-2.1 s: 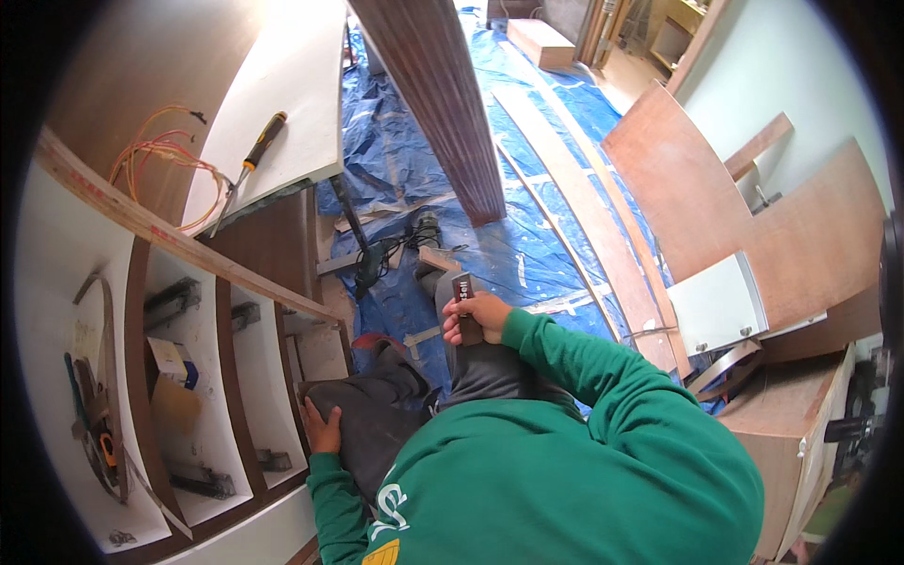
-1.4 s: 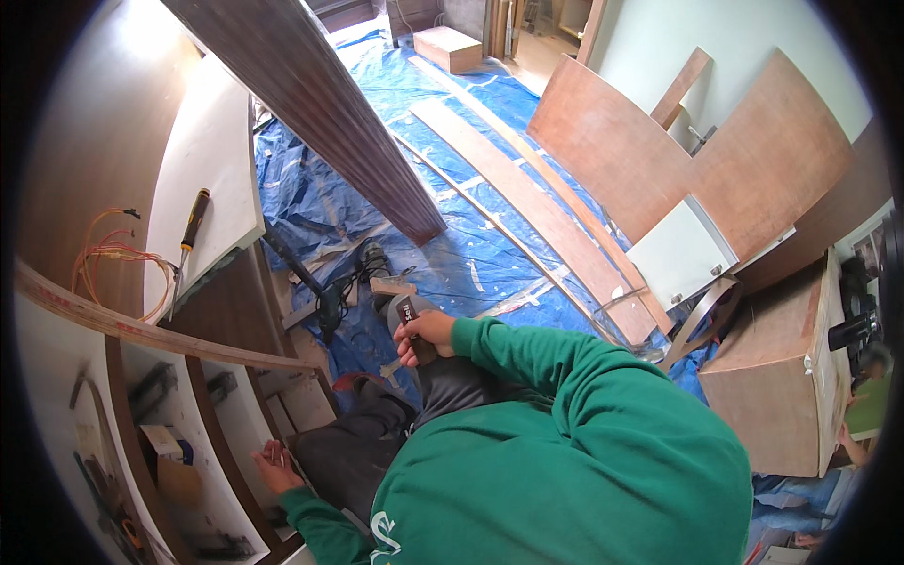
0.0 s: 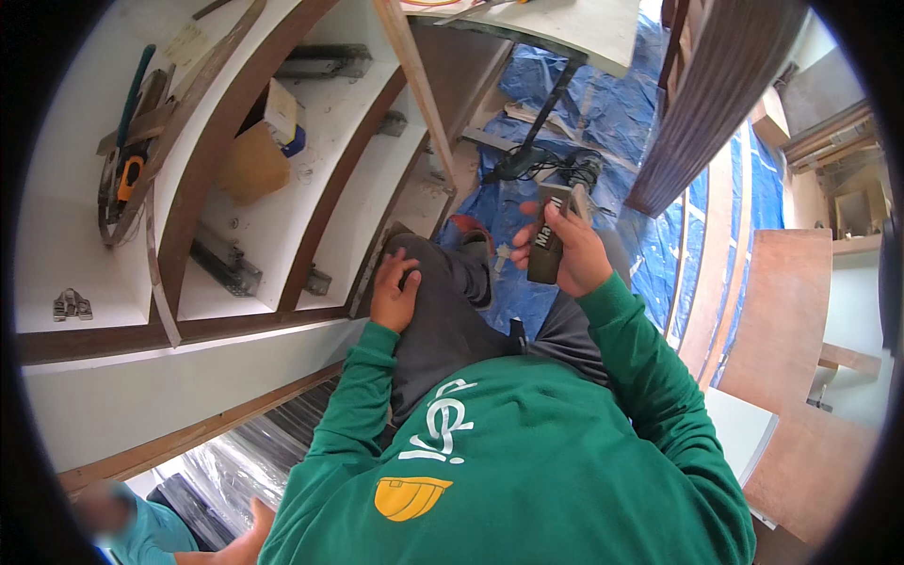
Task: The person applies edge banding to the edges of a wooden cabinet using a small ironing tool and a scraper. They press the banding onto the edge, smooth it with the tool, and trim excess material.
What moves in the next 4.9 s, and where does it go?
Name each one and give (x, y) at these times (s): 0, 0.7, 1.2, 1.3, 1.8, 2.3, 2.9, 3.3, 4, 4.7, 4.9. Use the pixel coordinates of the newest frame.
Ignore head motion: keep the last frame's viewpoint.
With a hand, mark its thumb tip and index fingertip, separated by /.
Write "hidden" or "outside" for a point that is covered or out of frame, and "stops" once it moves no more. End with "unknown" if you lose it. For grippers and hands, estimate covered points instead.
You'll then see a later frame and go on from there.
dark MaxSell scraper blade: (547, 242) (401, 191) (393, 181) (394, 180) (411, 176) (429, 179) (513, 197) (604, 257) (601, 277) (608, 274) (597, 270)
left hand: (412, 267)/(412, 267) (360, 166)/(375, 156) (370, 159)/(385, 153) (372, 155)/(388, 149) (393, 138)/(406, 140) (420, 139)/(434, 148) (422, 219)/(412, 196) (434, 286)/(410, 238) (449, 260)/(447, 236) (458, 310)/(454, 275) (456, 301)/(443, 266)
right hand: (553, 207)/(532, 213) (393, 161)/(382, 166) (393, 148)/(379, 155) (393, 150)/(381, 156) (412, 134)/(397, 151) (432, 149)/(412, 164) (504, 181)/(493, 177) (595, 244)/(609, 268) (597, 284)/(604, 257) (596, 273)/(613, 267) (598, 283)/(606, 271)

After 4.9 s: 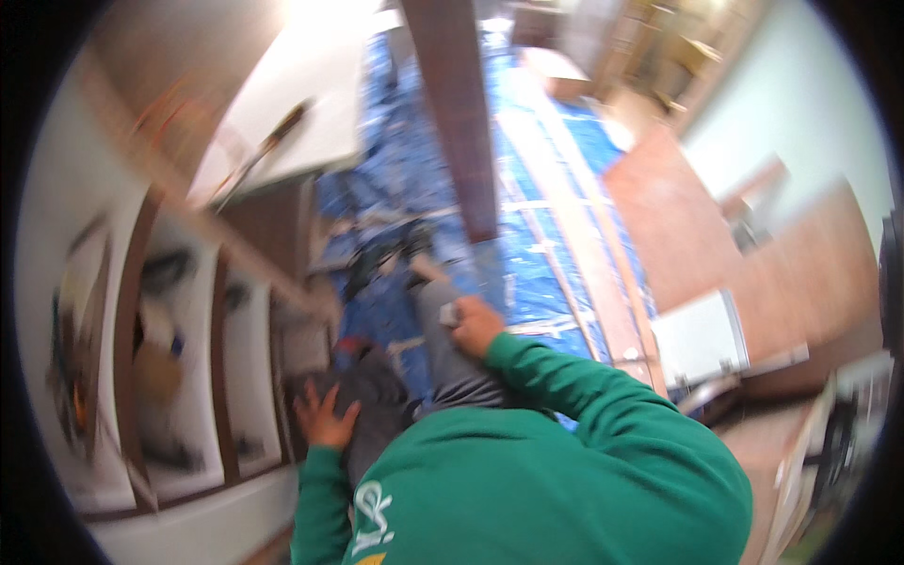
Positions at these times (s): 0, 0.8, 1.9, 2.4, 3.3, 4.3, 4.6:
dark MaxSell scraper blade: (451, 316) (447, 317) (462, 310) (451, 314) (265, 321) (247, 324) (246, 324)
left hand: (359, 409)/(335, 388) (329, 404)/(322, 386) (245, 309)/(239, 305) (226, 278)/(232, 278) (243, 345)/(250, 340) (255, 323)/(244, 319) (250, 321)/(239, 318)
right hand: (457, 325)/(459, 312) (452, 328)/(452, 313) (448, 311)/(464, 311) (435, 316)/(452, 315) (253, 290)/(244, 317) (238, 300)/(242, 330) (236, 299)/(238, 329)

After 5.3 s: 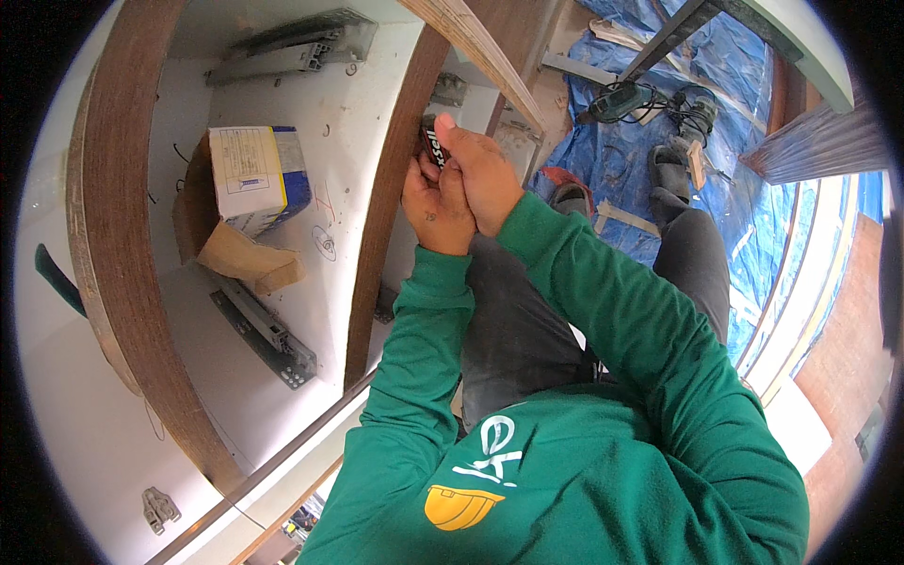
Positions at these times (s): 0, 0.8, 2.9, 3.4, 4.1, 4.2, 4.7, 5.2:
dark MaxSell scraper blade: (445, 160) (429, 155) (427, 173) (424, 168) (419, 163) (417, 164) (426, 161) (580, 207)
left hand: (454, 159)/(440, 146) (431, 154)/(426, 146) (407, 158)/(420, 151) (399, 161)/(411, 162) (381, 158)/(400, 161) (375, 157)/(397, 159) (401, 142)/(418, 136) (423, 129)/(421, 113)
right hand: (445, 117)/(429, 155) (437, 114)/(411, 148) (440, 120)/(409, 149) (442, 113)/(414, 156) (437, 103)/(410, 148) (438, 102)/(410, 147) (433, 102)/(413, 144) (586, 155)/(559, 185)

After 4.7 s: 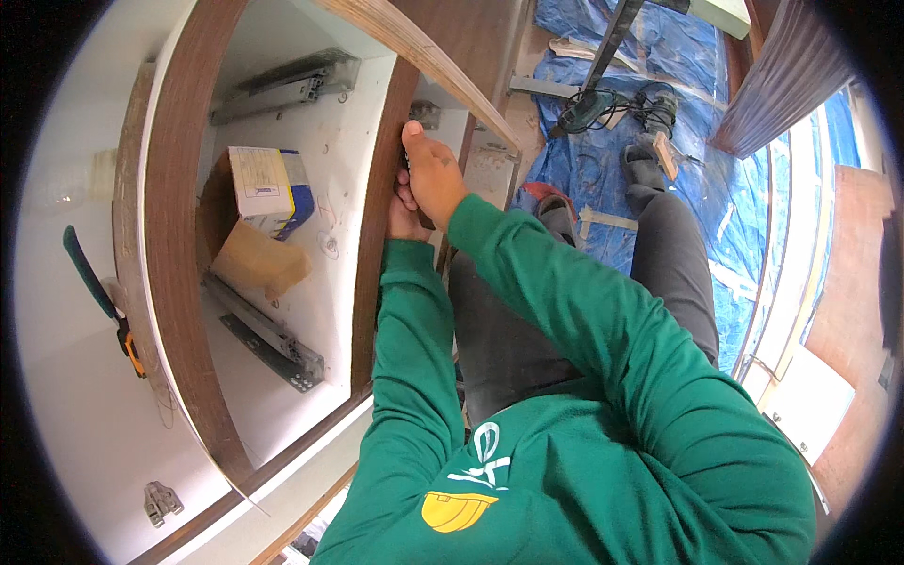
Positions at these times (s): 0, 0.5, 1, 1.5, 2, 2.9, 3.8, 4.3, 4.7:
dark MaxSell scraper blade: (411, 178) (553, 202) (566, 184) (567, 183) (567, 185) (564, 185) (569, 155) (435, 181) (424, 177)
left hand: (388, 166)/(402, 159) (404, 146)/(402, 135) (399, 132)/(388, 126) (389, 141)/(396, 126) (397, 133)/(393, 125) (409, 147)/(407, 134) (455, 140)/(449, 126) (464, 254)/(453, 245) (477, 256)/(459, 244)
right hand: (411, 123)/(398, 163) (550, 153)/(532, 186) (561, 132)/(542, 169) (562, 132)/(542, 170) (559, 137)/(545, 172) (555, 141)/(543, 173) (570, 127)/(544, 147) (439, 128)/(403, 153) (424, 132)/(405, 177)

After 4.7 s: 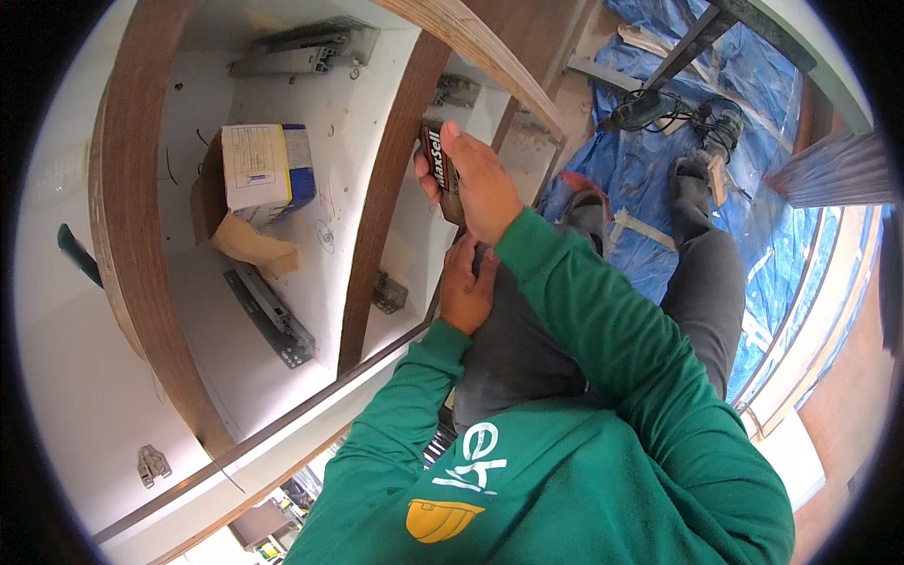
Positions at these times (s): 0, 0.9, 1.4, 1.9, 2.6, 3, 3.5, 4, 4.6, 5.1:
dark MaxSell scraper blade: (444, 171) (433, 153) (430, 149) (431, 151) (445, 154) (436, 151) (433, 145) (430, 137) (435, 139) (441, 133)
left hand: (493, 253)/(478, 234) (420, 163)/(430, 148) (420, 161)/(427, 150) (423, 166)/(429, 148) (448, 186)/(446, 170) (442, 172)/(439, 155) (435, 165)/(433, 159) (430, 157)/(439, 155) (439, 152)/(442, 134) (449, 151)/(440, 131)
right hand: (450, 120)/(423, 167) (446, 106)/(412, 132) (442, 102)/(421, 135) (444, 97)/(418, 126) (459, 109)/(429, 151) (455, 99)/(428, 143) (454, 94)/(427, 134) (451, 82)/(420, 117) (449, 89)/(421, 125) (456, 86)/(429, 124)

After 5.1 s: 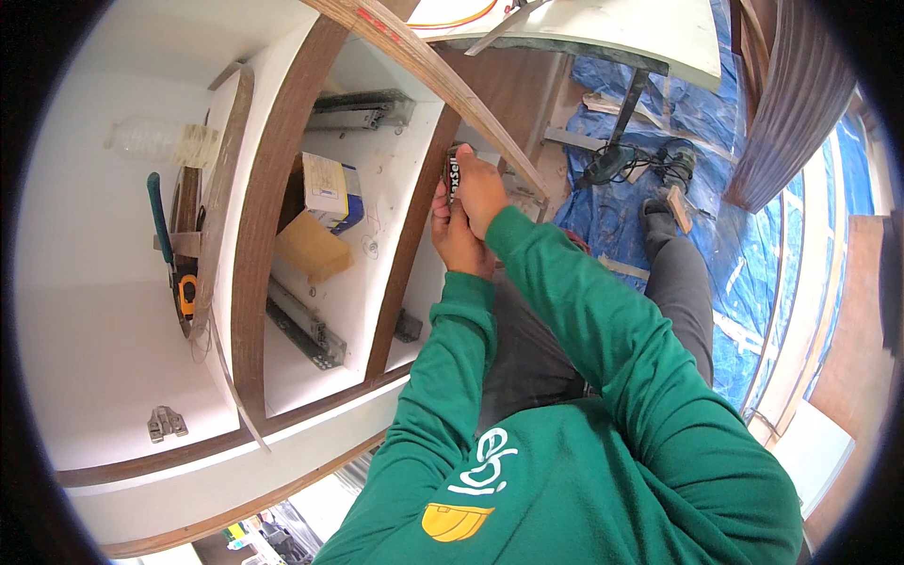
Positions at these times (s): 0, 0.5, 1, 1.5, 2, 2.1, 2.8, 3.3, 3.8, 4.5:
dark MaxSell scraper blade: (453, 179) (451, 177) (448, 173) (457, 181) (454, 174) (453, 174) (454, 168) (455, 162) (454, 157) (458, 150)
left hand: (459, 192)/(451, 179) (452, 184)/(451, 176) (450, 182)/(456, 173) (455, 183)/(455, 171) (456, 180)/(457, 160) (454, 179)/(459, 161) (459, 175)/(460, 161) (457, 170)/(461, 156) (460, 169)/(466, 156) (458, 160)/(464, 149)
right hand: (463, 145)/(445, 173) (460, 142)/(442, 166) (455, 136)/(441, 161) (464, 146)/(447, 169) (466, 138)/(448, 166) (465, 136)/(448, 166) (461, 130)/(453, 157) (465, 127)/(453, 155) (462, 126)/(455, 148) (467, 121)/(458, 143)

